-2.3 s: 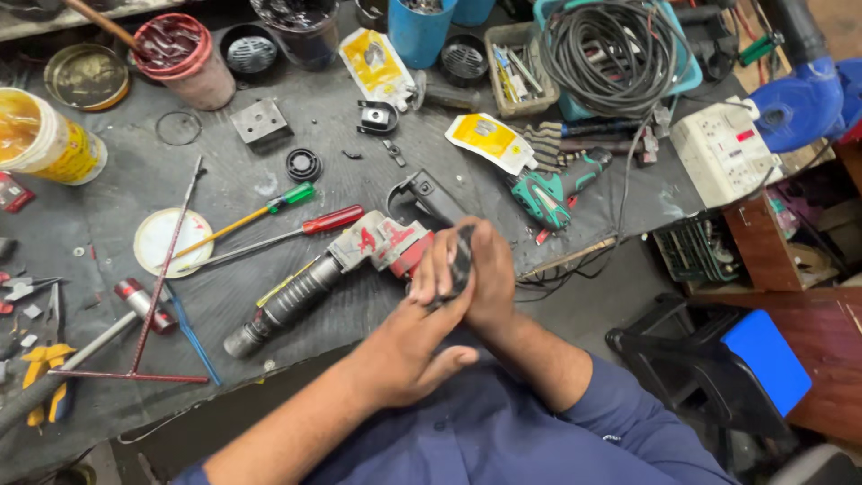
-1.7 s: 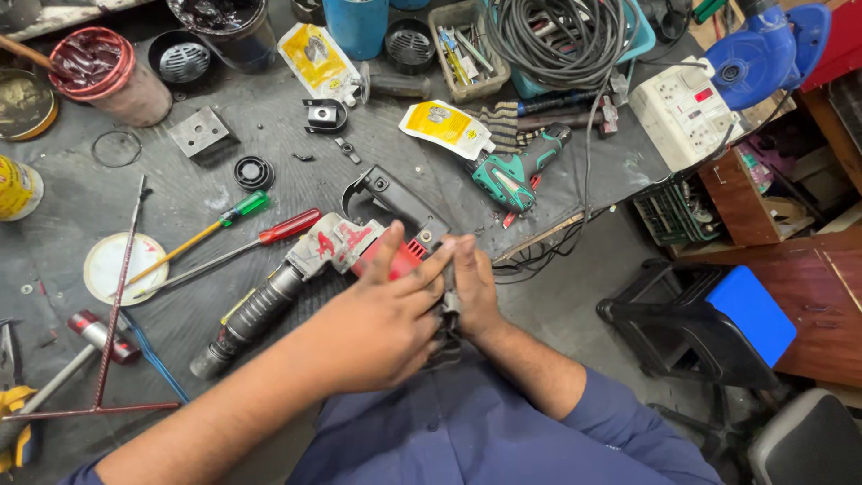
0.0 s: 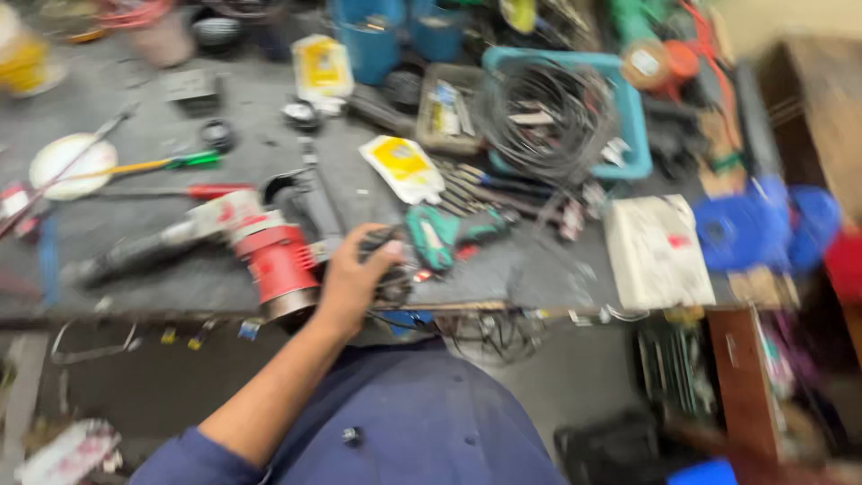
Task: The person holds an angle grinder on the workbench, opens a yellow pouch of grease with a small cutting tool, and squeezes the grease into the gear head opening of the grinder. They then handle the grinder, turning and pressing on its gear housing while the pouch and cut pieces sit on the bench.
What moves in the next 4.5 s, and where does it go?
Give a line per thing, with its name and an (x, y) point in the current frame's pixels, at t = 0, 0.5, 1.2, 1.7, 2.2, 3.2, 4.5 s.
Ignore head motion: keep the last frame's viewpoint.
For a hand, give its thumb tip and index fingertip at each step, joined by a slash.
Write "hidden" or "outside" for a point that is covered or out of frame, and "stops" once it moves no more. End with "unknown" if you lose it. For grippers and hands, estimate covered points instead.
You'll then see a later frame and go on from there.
dark grey rag: (388, 267) (393, 269) (370, 286) (373, 334) (509, 302) (564, 331) (368, 221)
yellow and white grease pouch: (401, 167) (401, 167) (401, 167) (401, 167) (401, 167) (401, 167) (457, 224)
left hand: (394, 248)/(395, 239) (403, 255)/(405, 248) (362, 260)/(380, 267) (331, 347)/(392, 337) (384, 372)/(414, 360) (470, 321)/(482, 311) (393, 285)/(400, 255)

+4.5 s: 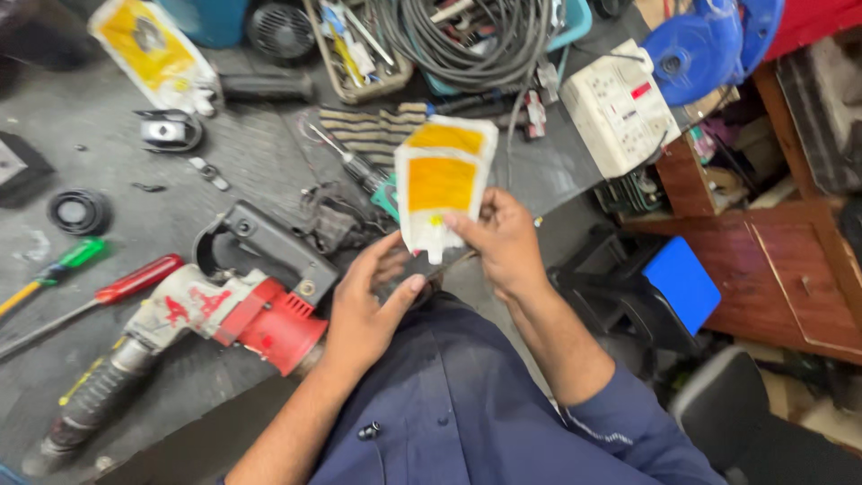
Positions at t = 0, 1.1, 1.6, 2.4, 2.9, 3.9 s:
yellow and white grease pouch: (442, 182) (544, 179) (543, 192) (565, 230) (574, 215) (597, 216)
left hand: (417, 282)/(402, 246) (544, 227)/(541, 220) (546, 236)/(540, 231) (543, 245)/(536, 252) (554, 246)/(545, 246) (561, 253)/(557, 253)
right hand: (449, 214)/(456, 199) (552, 210)/(540, 203) (556, 234)/(539, 226) (557, 245)/(542, 229) (563, 240)/(551, 231) (569, 241)/(547, 224)

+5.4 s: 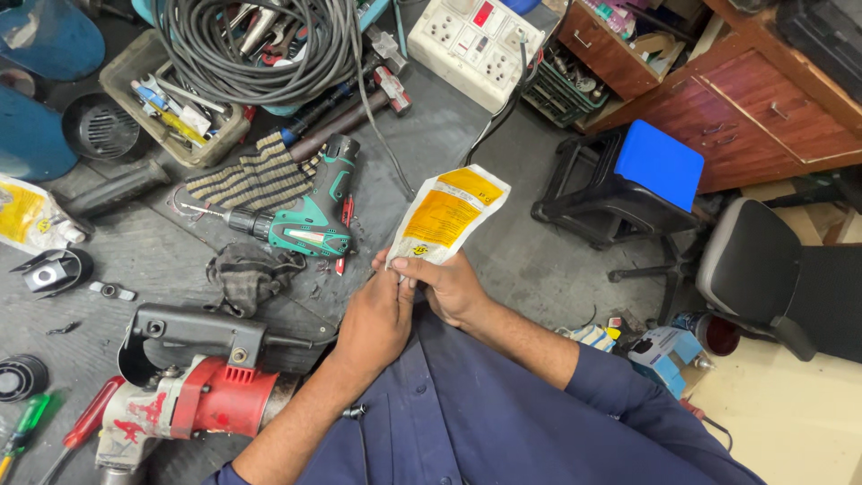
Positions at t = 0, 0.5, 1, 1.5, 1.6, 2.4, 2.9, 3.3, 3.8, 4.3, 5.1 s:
yellow and white grease pouch: (448, 216) (438, 186) (442, 141) (435, 131) (435, 131) (435, 131) (435, 131) (435, 131) (431, 133) (434, 127) (437, 128)
small red utility knife: (345, 229) (345, 229) (345, 229) (364, 210) (379, 208) (468, 195) (464, 170) (440, 170) hidden hidden hidden
left hand: (413, 277)/(403, 271) (419, 247)/(411, 249) (373, 250)/(365, 210) (363, 227)/(352, 203) (382, 225)/(374, 203) (470, 206)/(466, 188) (455, 190)/(449, 171) (424, 183)/(434, 173) (413, 186)/(422, 184) (420, 179)/(427, 168) (435, 185)/(436, 177)
right hand: (400, 263)/(392, 248) (428, 216)/(405, 222) (444, 169)/(444, 175) (464, 156)/(477, 132) (467, 173)/(467, 154) (475, 184)/(466, 182) (472, 160)/(462, 160) (451, 174)/(446, 165) (446, 181)/(441, 178) (440, 176)/(439, 173) (439, 167)/(440, 162)

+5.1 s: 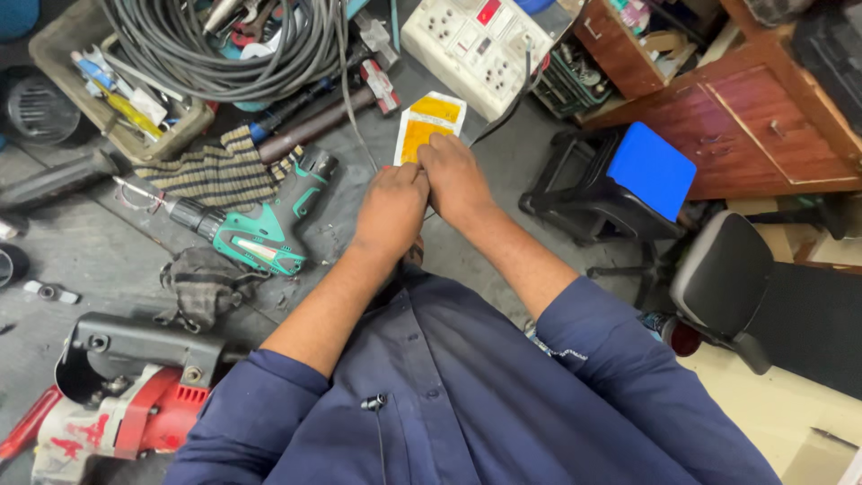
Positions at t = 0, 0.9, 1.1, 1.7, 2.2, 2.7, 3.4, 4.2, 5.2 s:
yellow and white grease pouch: (427, 135) (414, 150) (415, 156) (420, 143) (415, 149) (417, 153) (411, 152) (395, 165) (396, 164)
small red utility knife: hidden (408, 130) (408, 134) (406, 159) (413, 135) (412, 124) (408, 124) (405, 144) (407, 129)
left hand: (420, 194)/(421, 185) (416, 199)/(417, 197) (418, 203)/(420, 198) (419, 202)/(423, 192) (419, 201)/(420, 200) (420, 204)/(423, 197) (423, 209)/(428, 190) (405, 203)/(411, 186) (402, 209)/(411, 190)
right hand: (426, 173)/(428, 168) (427, 134)/(429, 122) (421, 135)/(426, 131) (425, 165)/(429, 161) (427, 146)/(436, 138) (421, 132)/(434, 118) (418, 130)/(428, 125) (426, 151)/(425, 137) (423, 143)/(433, 129)

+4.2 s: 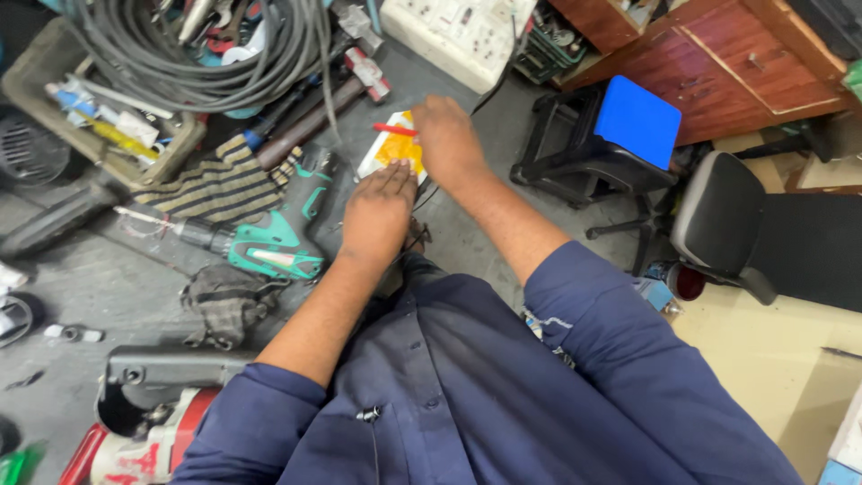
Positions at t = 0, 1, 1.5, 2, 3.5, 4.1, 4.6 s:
yellow and white grease pouch: (395, 152) (396, 151) (397, 151) (399, 146) (398, 149) (399, 149) (466, 199)
small red utility knife: (397, 131) (394, 115) (393, 114) (401, 126) (400, 115) (397, 111) (439, 124)
left hand: (408, 190)/(411, 171) (406, 196)/(411, 175) (405, 194)/(410, 171) (414, 182)/(413, 162) (429, 172)/(425, 152) (425, 180)/(424, 160) (424, 232)/(445, 216)
right hand: (420, 134)/(416, 121) (414, 127)/(422, 111) (419, 129)/(422, 125) (431, 133)/(427, 126) (431, 119)/(426, 112) (423, 115)/(419, 108) (448, 137)/(450, 122)

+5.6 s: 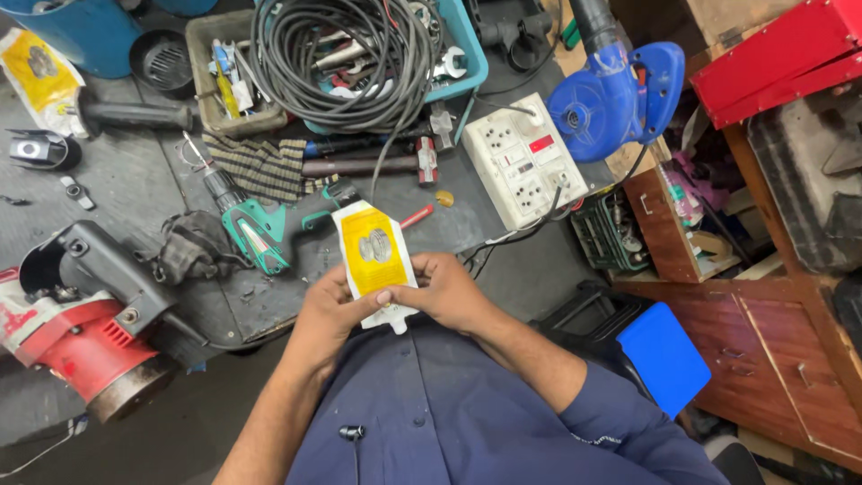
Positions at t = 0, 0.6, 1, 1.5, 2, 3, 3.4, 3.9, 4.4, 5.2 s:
red and grey power tool (grinder): (57, 334) (57, 334) (57, 334) (57, 334) (57, 334) (57, 334) (86, 328) outside outside outside
yellow and white grease pouch: (376, 260) (518, 275) (541, 293) (541, 286) (547, 294) (193, 205) stops
left hand: (382, 296)/(378, 270) (431, 246)/(421, 213) (442, 231)/(433, 193) (431, 235)/(441, 200) (404, 246)/(422, 212) outside outside outside outside (422, 310)/(425, 234)
right hand: (387, 294)/(379, 280) (521, 302)/(508, 298) (542, 319)/(530, 313) (539, 312)/(528, 307) (544, 321)/(533, 312) (87, 279)/(73, 225) (96, 281)/(112, 211) (52, 345)/outside (47, 355)/outside (84, 350)/(76, 295)

